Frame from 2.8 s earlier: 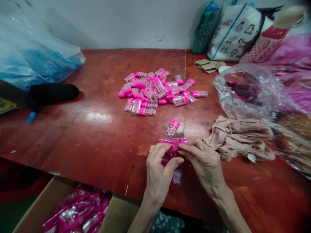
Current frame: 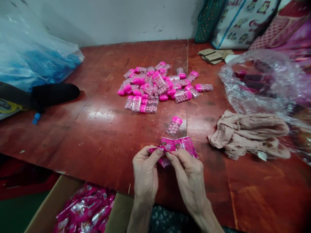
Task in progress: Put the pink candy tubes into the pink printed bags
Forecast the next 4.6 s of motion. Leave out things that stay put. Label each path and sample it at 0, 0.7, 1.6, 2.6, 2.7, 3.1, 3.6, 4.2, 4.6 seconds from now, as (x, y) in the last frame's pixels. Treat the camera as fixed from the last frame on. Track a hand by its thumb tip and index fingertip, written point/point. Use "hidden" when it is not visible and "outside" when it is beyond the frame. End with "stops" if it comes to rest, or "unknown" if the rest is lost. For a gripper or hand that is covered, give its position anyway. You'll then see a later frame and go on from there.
pink printed bag: (160, 155) (165, 158) (145, 148) (155, 152) (154, 151) (151, 148) (151, 149) (150, 147) (150, 145)
pink-capped candy tube: (174, 126) (174, 126) (171, 121) (172, 164) (172, 163) (172, 162) (172, 165) (171, 157) (171, 157)
left hand: (162, 149)/(159, 150) (156, 147)/(159, 153) (137, 142)/(135, 143) (152, 142)/(154, 146) (154, 142)/(155, 145) (156, 143)/(146, 136) (153, 142)/(145, 136) (156, 143)/(143, 134) (162, 148)/(141, 131)
right hand: (170, 154)/(166, 161) (170, 153)/(168, 161) (168, 124)/(173, 117) (171, 168)/(166, 154) (171, 166)/(165, 154) (170, 163)/(166, 152) (171, 168)/(165, 150) (169, 160)/(165, 149) (168, 161)/(166, 149)

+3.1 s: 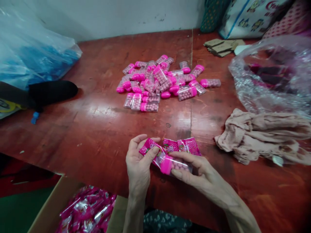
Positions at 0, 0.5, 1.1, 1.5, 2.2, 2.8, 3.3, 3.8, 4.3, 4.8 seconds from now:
pink printed bag: (152, 151) (152, 153) (151, 150) (151, 148) (155, 143) (161, 137) (166, 138) (176, 145) (184, 149) (180, 144)
pink-capped candy tube: (176, 166) (176, 170) (174, 161) (176, 160) (177, 159) (178, 155) (171, 166) (167, 171) (174, 175) (176, 170)
left hand: (157, 146)/(146, 138) (154, 145)/(145, 138) (157, 146)/(143, 135) (164, 152)/(142, 132) (167, 151)/(170, 153) (171, 152)/(175, 149) (170, 161)/(172, 152) (168, 165)/(164, 157) (173, 165)/(163, 148) (172, 161)/(163, 149)
right hand: (174, 170)/(168, 156) (174, 175)/(167, 154) (172, 166)/(168, 152) (171, 166)/(169, 153) (173, 164)/(173, 150) (172, 158)/(172, 146) (175, 148)/(169, 154) (173, 161)/(171, 157) (171, 159)/(172, 161) (180, 156)/(174, 157)

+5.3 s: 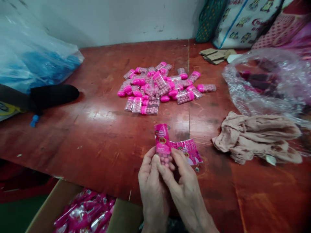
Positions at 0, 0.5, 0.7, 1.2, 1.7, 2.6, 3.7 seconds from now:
pink printed bag: (162, 139) (147, 138) (143, 140) (144, 150) (145, 150) (151, 150) (141, 152)
pink-capped candy tube: (165, 159) (159, 159) (158, 156) (161, 166) (158, 166) (161, 165) (154, 165)
left hand: (158, 154)/(159, 148) (154, 156)/(155, 159) (151, 150)/(153, 146) (157, 153)/(162, 154) (160, 152)/(165, 159) (165, 152)/(170, 159) (147, 153)/(159, 153)
right hand: (162, 164)/(163, 150) (160, 169)/(158, 156) (162, 168)/(156, 165) (164, 174)/(157, 163) (160, 174)/(154, 163) (162, 174)/(158, 162) (159, 174)/(153, 165)

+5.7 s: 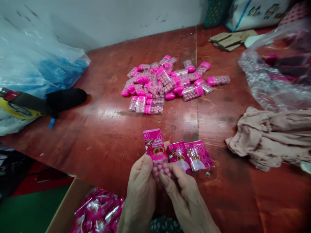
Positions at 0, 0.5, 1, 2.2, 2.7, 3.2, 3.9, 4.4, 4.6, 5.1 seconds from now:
pink printed bag: (155, 146) (162, 153) (162, 154) hidden hidden hidden hidden hidden hidden hidden
pink-capped candy tube: (160, 166) (166, 162) (166, 160) hidden hidden hidden hidden hidden hidden hidden
pink printed bag: hidden hidden hidden hidden hidden (200, 156) (218, 135) (193, 82) (188, 71) (197, 87)
pink-capped candy tube: (154, 109) (154, 109) (154, 109) (154, 109) (154, 109) (154, 109) (154, 109) (154, 109) (162, 120) (163, 142)
bunch of pink candy tubes: (165, 82) (165, 82) (165, 82) (165, 82) (165, 82) (165, 82) (165, 82) (163, 86) (165, 92) (165, 105)
left hand: (152, 152)/(163, 147) (165, 163)/(172, 161) (166, 165)/(173, 165) unknown
right hand: (164, 179)/(159, 172) (174, 176)/(171, 162) (167, 170)/(167, 182) (154, 214)/(138, 211) unknown

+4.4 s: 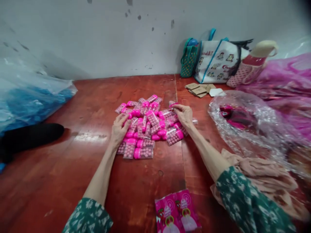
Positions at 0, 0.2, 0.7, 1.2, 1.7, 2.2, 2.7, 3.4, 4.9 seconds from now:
pink printed bag: (177, 126) (172, 114) (180, 143) (228, 230) outside outside outside outside (117, 232)
pink-capped candy tube: (144, 153) (149, 165) (151, 199) stops
bunch of pink candy tubes: (151, 124) (152, 132) (153, 153) (156, 148) stops
beige cloth: (258, 179) (258, 179) (258, 179) (258, 179) (250, 177) (265, 197) (257, 193) stops
left hand: (128, 121)/(128, 116) (133, 127)/(134, 121) (133, 153)/(132, 143) (210, 207)/(203, 186) (243, 190)/(235, 178) (251, 232)/(244, 228) outside/(212, 229) (198, 227)/(195, 224) (109, 225)/(106, 228)

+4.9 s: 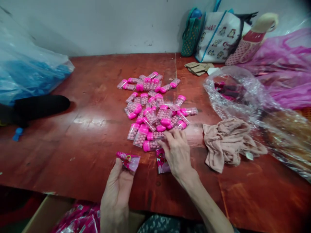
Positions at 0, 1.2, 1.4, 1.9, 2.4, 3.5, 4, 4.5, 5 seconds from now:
pink printed bag: (128, 161) (147, 160) (145, 158) (142, 155) (144, 157) (140, 157) (142, 160) (150, 162) (151, 154)
pink-capped candy tube: (156, 136) (176, 145) (176, 145) (176, 145) (176, 145) (175, 144) (166, 163) (170, 169) (169, 163)
left hand: (122, 159)/(121, 155) (147, 159)/(145, 157) (148, 159)/(145, 157) (147, 158)/(137, 153) (146, 159)/(145, 159) (130, 153)/(135, 152) (133, 153)/(140, 151) (144, 154)/(150, 152) (147, 153)/(144, 144)
right hand: (163, 140)/(162, 138) (151, 157)/(151, 161) (153, 155)/(152, 168) (154, 154)/(152, 165) (151, 159)/(147, 159) (174, 146)/(177, 141) (165, 168)/(164, 157) (166, 172)/(163, 160) (166, 167)/(162, 156)

